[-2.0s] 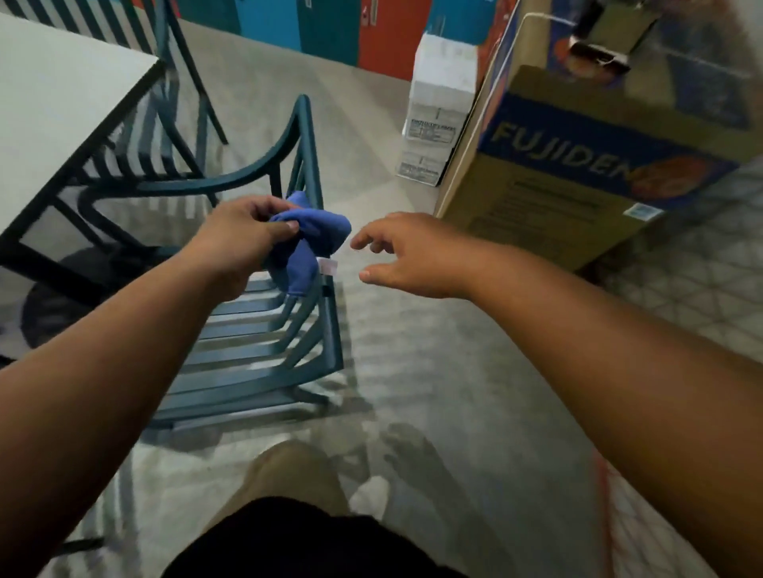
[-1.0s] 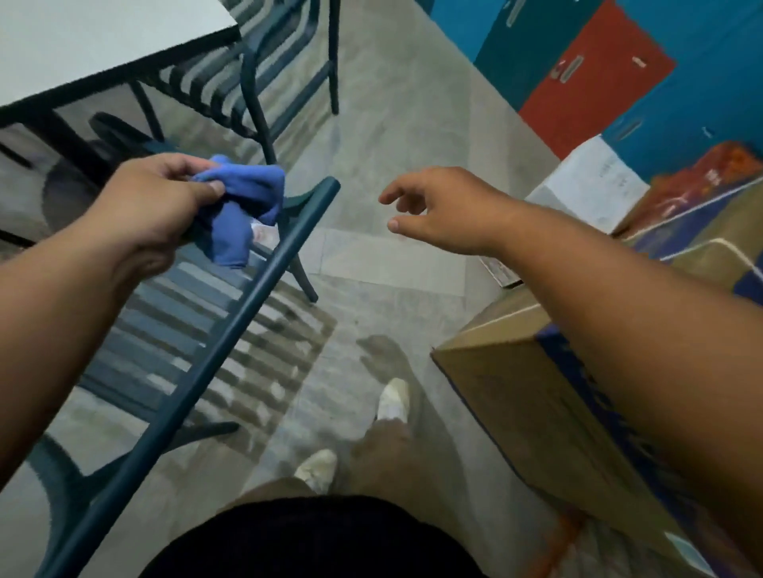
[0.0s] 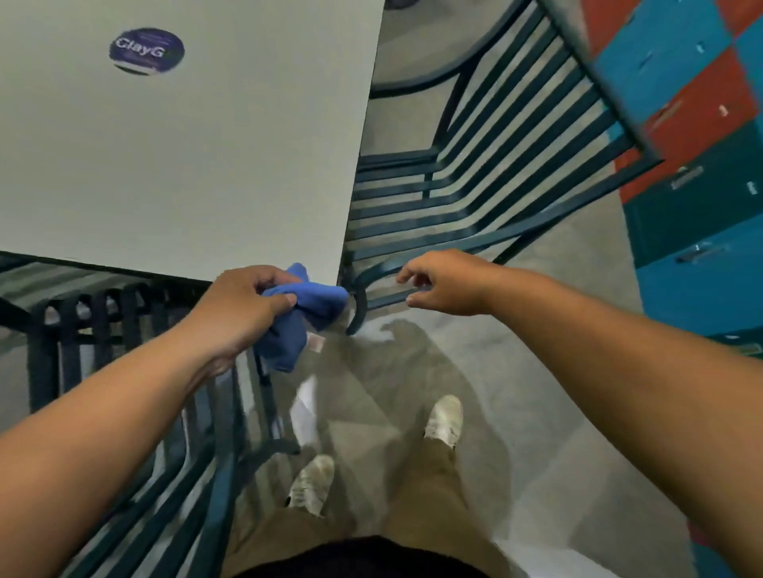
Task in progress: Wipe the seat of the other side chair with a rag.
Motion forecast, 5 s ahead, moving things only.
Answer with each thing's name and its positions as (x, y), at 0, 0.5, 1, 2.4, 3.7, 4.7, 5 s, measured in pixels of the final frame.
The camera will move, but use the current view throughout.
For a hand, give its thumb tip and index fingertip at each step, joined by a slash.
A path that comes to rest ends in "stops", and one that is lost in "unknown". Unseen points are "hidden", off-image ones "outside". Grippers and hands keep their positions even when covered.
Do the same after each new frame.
blue rag: (298, 316) (421, 229) (395, 237) (397, 268) (375, 226) (385, 204) (409, 200)
left hand: (288, 297)/(302, 294) (412, 218)/(421, 215) (387, 240)/(397, 235) (392, 260)/(388, 266) (377, 226)/(372, 225) (383, 214)/(382, 205) (408, 199)/(406, 194)
right hand: (403, 300)/(396, 281) (484, 221)/(471, 213) (452, 227)/(443, 222) (448, 254)/(447, 254) (431, 216)/(432, 214) (421, 202)/(418, 198) (419, 201)/(418, 200)

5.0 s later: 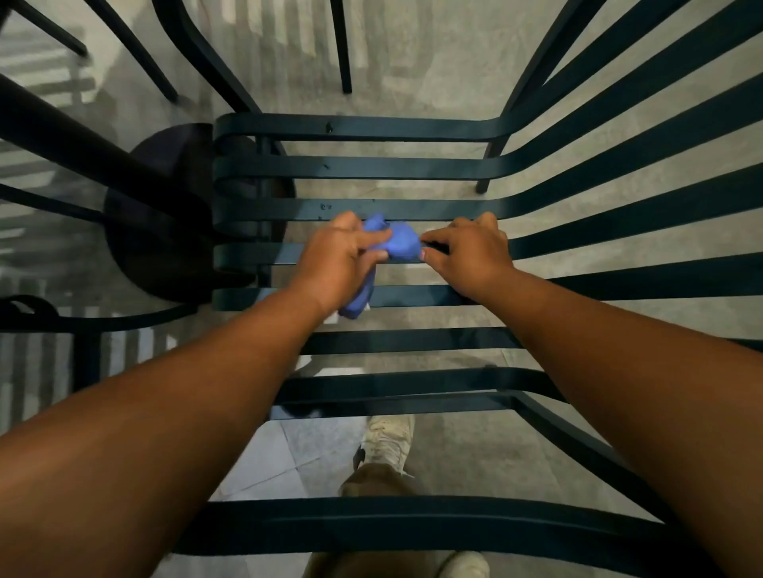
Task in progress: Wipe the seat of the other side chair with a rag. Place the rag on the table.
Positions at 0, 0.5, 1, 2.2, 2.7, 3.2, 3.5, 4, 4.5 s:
blue rag: (384, 250) (380, 202) (284, 146) (424, 118) (372, 278) (337, 357) (199, 520) hidden outside
left hand: (381, 249)/(384, 232) (373, 215)/(375, 203) (278, 148)/(280, 134) (406, 129)/(414, 124) (348, 296)/(360, 287) (322, 366)/(348, 354) (179, 530)/(225, 507) unknown
right hand: (419, 245)/(422, 236) (418, 205)/(426, 199) (426, 170)/(433, 164) (422, 189)/(430, 156) (399, 325)/(401, 272) (411, 396)/(410, 321) (416, 506)/(393, 364) unknown

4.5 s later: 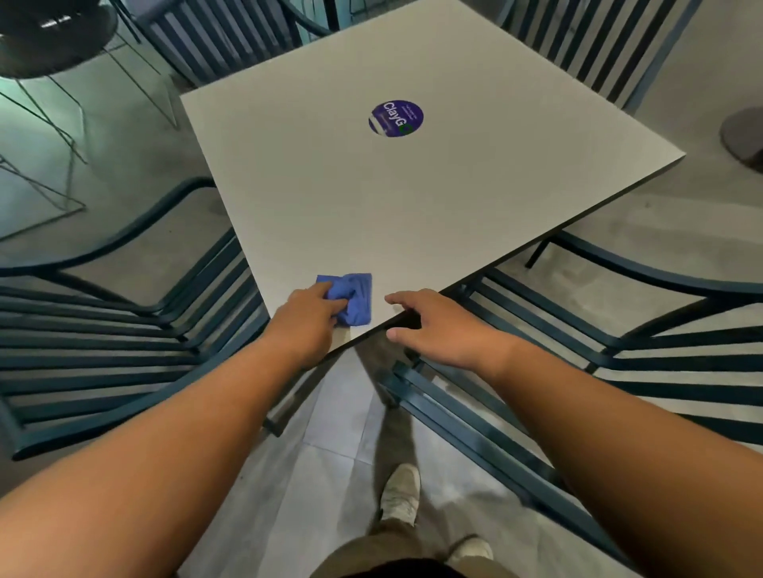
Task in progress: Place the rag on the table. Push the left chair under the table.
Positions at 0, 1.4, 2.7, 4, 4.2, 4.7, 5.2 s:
teal slatted armchair: (584, 364) (584, 364) (558, 378) (526, 420) (511, 390) (493, 367) (476, 339)
left hand: (334, 316)/(344, 305) (657, 516)/(638, 481) outside outside outside (752, 564)/outside (690, 492)/(611, 507)
right hand: (388, 329)/(386, 292) (731, 471)/(687, 423) outside outside outside outside outside/(759, 421)

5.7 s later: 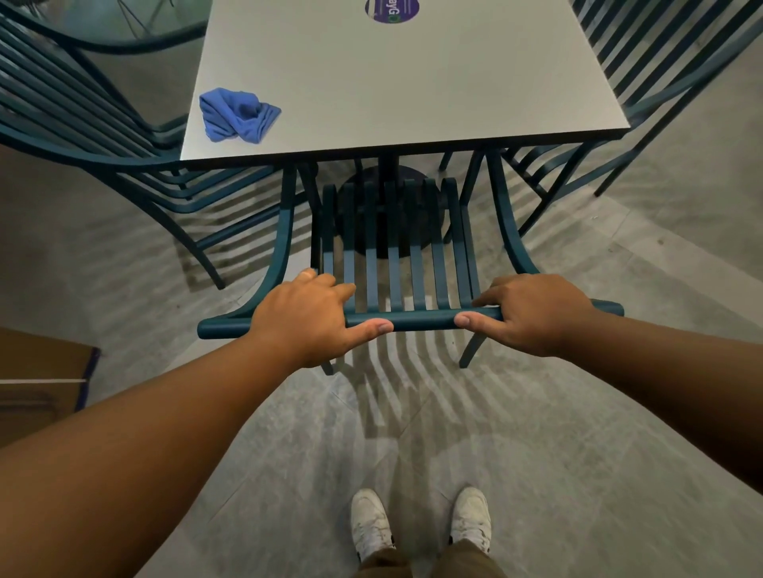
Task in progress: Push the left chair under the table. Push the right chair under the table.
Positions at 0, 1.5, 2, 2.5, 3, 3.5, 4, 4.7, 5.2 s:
teal slatted armchair: (399, 262) (371, 266) stops
teal slatted armchair: (638, 107) (638, 107) (638, 107) (638, 107) (638, 107) (638, 107) (638, 107) (582, 88) (606, 104)
left hand: (383, 319)/(351, 285) outside outside outside outside outside outside outside outside
right hand: (456, 314)/(476, 313) outside outside outside outside outside outside outside outside

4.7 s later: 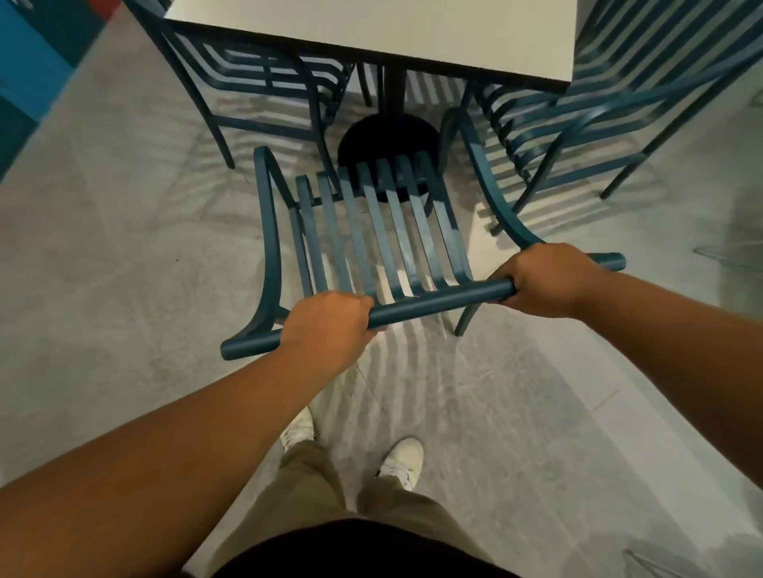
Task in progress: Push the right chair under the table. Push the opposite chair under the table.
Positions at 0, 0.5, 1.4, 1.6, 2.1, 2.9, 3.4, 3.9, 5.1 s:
teal slatted armchair: (381, 244) (357, 274) (340, 263) (346, 246) (352, 222) (353, 209) (510, 161) stops
left hand: (385, 322)/(365, 317) (269, 353)/(270, 341) (219, 304)/(208, 298) (227, 275)/(215, 272) (251, 223)/(240, 226) (257, 201)/(272, 203) (455, 235)/(459, 221) (725, 233)/(711, 218) outside
right hand: (490, 296)/(492, 291) (388, 357)/(392, 351) (284, 321)/(337, 328) (290, 290)/(341, 307) (311, 240)/(358, 265) (311, 238)/(349, 253) (506, 282)/(507, 254) outside outside

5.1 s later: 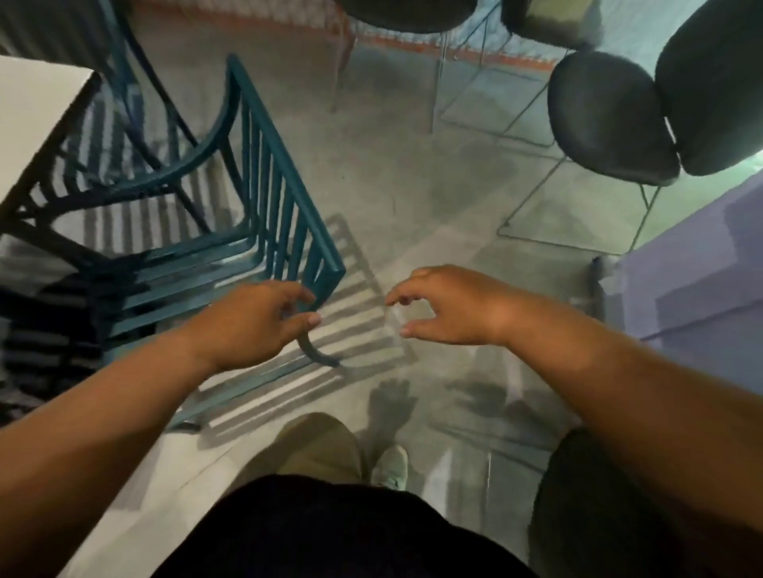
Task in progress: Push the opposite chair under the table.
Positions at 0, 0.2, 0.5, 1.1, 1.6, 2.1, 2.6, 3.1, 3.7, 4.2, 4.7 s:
teal slatted armchair: (221, 256) (221, 256) (221, 256) (229, 260) (229, 283) (248, 322) (240, 328) (190, 318) (166, 312) (151, 313) (122, 327)
left hand: (321, 316)/(317, 301) (312, 250)/(305, 245) (299, 191)/(283, 195) (317, 174)/(296, 204) (321, 202)/(307, 230) (329, 309)/(301, 323) (303, 328)/(285, 369) (213, 315)/(194, 374) (165, 292)/(152, 352) (147, 289)/(147, 334) (233, 165)/(204, 164)
right hand: (399, 327)/(383, 300) (388, 263)/(365, 240) (342, 196)/(315, 186) (290, 128)/(257, 136) (287, 148)/(284, 136) (334, 238)/(326, 230) (317, 257)/(325, 240) (242, 249)/(266, 229) (193, 229)/(217, 201) (184, 229)/(212, 210) (266, 151)/(239, 146)

